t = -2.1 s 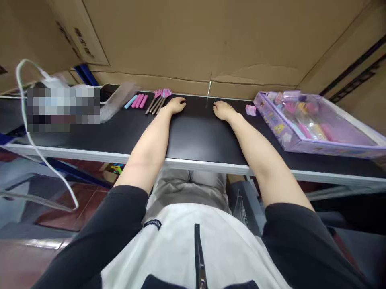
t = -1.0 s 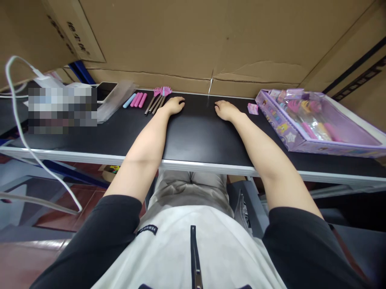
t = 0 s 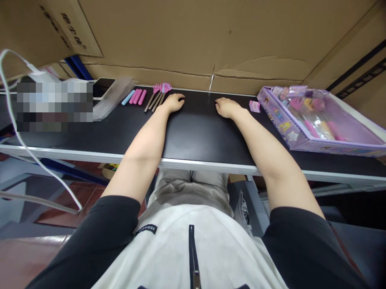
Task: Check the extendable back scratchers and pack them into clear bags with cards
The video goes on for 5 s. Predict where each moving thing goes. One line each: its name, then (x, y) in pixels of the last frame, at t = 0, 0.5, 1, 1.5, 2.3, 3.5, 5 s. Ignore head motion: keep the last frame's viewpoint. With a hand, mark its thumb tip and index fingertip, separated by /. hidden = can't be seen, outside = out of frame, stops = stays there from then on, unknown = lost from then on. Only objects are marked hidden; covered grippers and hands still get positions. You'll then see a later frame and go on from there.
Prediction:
pink-claw telescopic back scratcher: (162, 96) (162, 96) (162, 94) (162, 91) (196, 92) (206, 101) (215, 96)
pink handle grip: (142, 97) (142, 97) (142, 97) (142, 97) (142, 97) (151, 84) (180, 95)
left hand: (182, 102)/(185, 97) (182, 101)/(185, 97) (174, 92)/(172, 86) (170, 98)/(160, 89) (189, 98)/(190, 94) (157, 91)/(153, 84) (182, 98)/(181, 95)
right hand: (217, 105)/(216, 103) (216, 106)/(215, 104) (217, 105)/(216, 104) (215, 104)/(211, 103) (204, 100)/(197, 86) (206, 102)/(203, 101) (210, 97)/(208, 100)

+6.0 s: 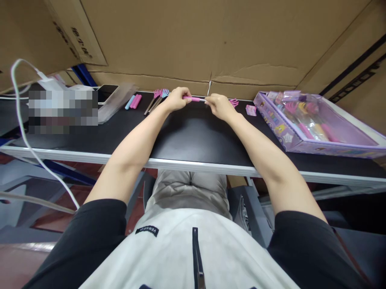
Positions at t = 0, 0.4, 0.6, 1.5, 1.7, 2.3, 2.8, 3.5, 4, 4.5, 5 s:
pink-claw telescopic back scratcher: (212, 100) (208, 104) (207, 105) (193, 105) (196, 105) (196, 106) (196, 106) (198, 105) (200, 105) (197, 105) (197, 104)
pink handle grip: (192, 99) (192, 102) (193, 106) (193, 116) (193, 117) (194, 115) (194, 115) (192, 111) (190, 108) (184, 104) (184, 104)
left hand: (189, 102)/(190, 100) (189, 104)/(191, 104) (192, 108)/(192, 107) (193, 111)/(191, 108) (195, 110)/(194, 110) (182, 103)/(182, 97) (181, 106)/(179, 104) (198, 113)/(197, 106) (191, 109)/(190, 110) (181, 106)/(183, 105) (182, 107)/(187, 106)
right hand: (205, 102)/(202, 106) (203, 105)/(201, 108) (204, 106)/(201, 107) (210, 107)/(205, 107) (210, 107)/(205, 107) (209, 108)/(204, 108) (209, 109)/(206, 109) (209, 109)/(205, 109) (209, 109)/(205, 109) (211, 106)/(209, 108) (211, 103)/(210, 105)

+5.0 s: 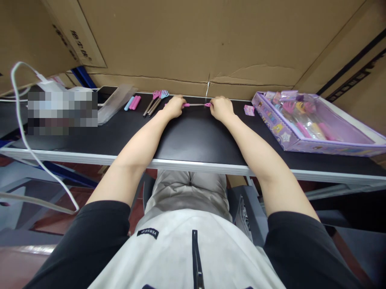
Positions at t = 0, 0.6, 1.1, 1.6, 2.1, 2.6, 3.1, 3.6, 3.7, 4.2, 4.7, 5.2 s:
pink-claw telescopic back scratcher: (195, 104) (196, 102) (196, 101) (197, 101) (199, 101) (201, 98) (203, 81) (208, 79) (210, 81) (206, 91) (205, 83) (212, 84)
pink handle grip: (183, 105) (184, 103) (184, 102) (185, 104) (188, 104) (188, 102) (157, 84) (155, 84) (158, 85) (190, 95) (167, 87) (155, 90)
left hand: (181, 108)/(186, 106) (181, 108)/(186, 103) (181, 108)/(186, 102) (185, 107)/(189, 104) (190, 106)/(191, 105) (191, 103)/(191, 104) (160, 87)/(163, 88) (157, 86)/(158, 89) (162, 88)/(164, 90) (192, 97)/(193, 97) (172, 89)/(174, 90) (158, 90)/(159, 92)
right hand: (209, 104)/(209, 106) (213, 99)/(212, 95) (216, 97)/(219, 90) (213, 98)/(217, 99) (209, 97)/(211, 99) (209, 89)/(213, 95) (246, 73)/(246, 77) (260, 71)/(262, 74) (258, 75)/(259, 76) (213, 75)/(221, 85) (238, 69)/(244, 80) (270, 74)/(272, 80)

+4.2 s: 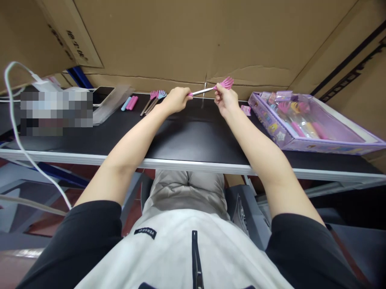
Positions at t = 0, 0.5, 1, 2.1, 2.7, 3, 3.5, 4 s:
pink-claw telescopic back scratcher: (203, 92) (202, 83) (209, 84) (200, 91) (212, 88) (208, 89) (206, 98) (204, 100)
pink handle grip: (188, 96) (165, 87) (152, 90) (183, 94) (157, 93) (175, 96) (191, 107) (188, 111)
left hand: (189, 97)/(190, 97) (169, 89)/(171, 90) (156, 90)/(157, 93) (183, 96)/(185, 98) (158, 95)/(160, 97) (177, 99)/(178, 101) (194, 109)/(192, 112) (196, 110)/(191, 113)
right hand: (209, 75)/(218, 85) (234, 70)/(240, 80) (265, 75)/(267, 81) (210, 77)/(217, 88) (268, 74)/(269, 83) (239, 81)/(241, 85) (210, 82)/(217, 90) (210, 84)/(217, 93)

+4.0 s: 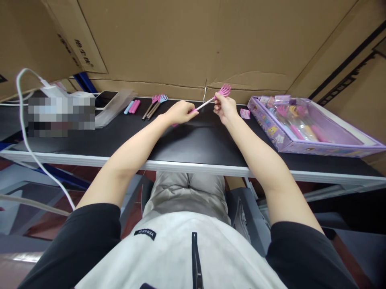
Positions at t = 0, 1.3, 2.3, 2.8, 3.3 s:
pink-claw telescopic back scratcher: (204, 104) (191, 110) (198, 110) stops
pink handle grip: (188, 115) (183, 123) (197, 120) stops
left hand: (196, 113)/(191, 117) (190, 114)/(189, 117) (198, 116)/(196, 111) (199, 113)/(195, 109) (200, 110)/(196, 114)
right hand: (209, 89)/(217, 97) (206, 117)/(208, 111) stops

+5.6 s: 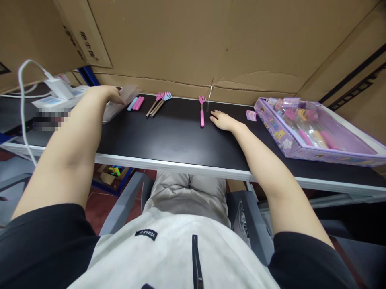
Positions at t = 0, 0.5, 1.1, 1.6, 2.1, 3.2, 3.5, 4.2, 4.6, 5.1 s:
clear plastic bag: hidden (120, 102) (120, 98) (180, 102) (186, 106) (192, 97) (183, 100) (179, 107) (169, 107) (167, 109)
left hand: (124, 102)/(117, 97) (139, 102)/(116, 102) (125, 89)/(125, 82) (177, 91)/(181, 86) (180, 101)/(183, 87) (181, 104)/(189, 83) (174, 100)/(183, 92) (192, 113)/(198, 98) (185, 110)/(191, 105) (183, 114)/(188, 108)
right hand: (211, 118)/(210, 112) (211, 117)/(210, 112) (210, 117)/(209, 112) (210, 118)/(208, 112) (209, 117)/(206, 108) (205, 96)/(205, 97) (200, 106)/(205, 107) (199, 111)/(201, 111) (193, 105)/(199, 111) (204, 116)/(202, 120)

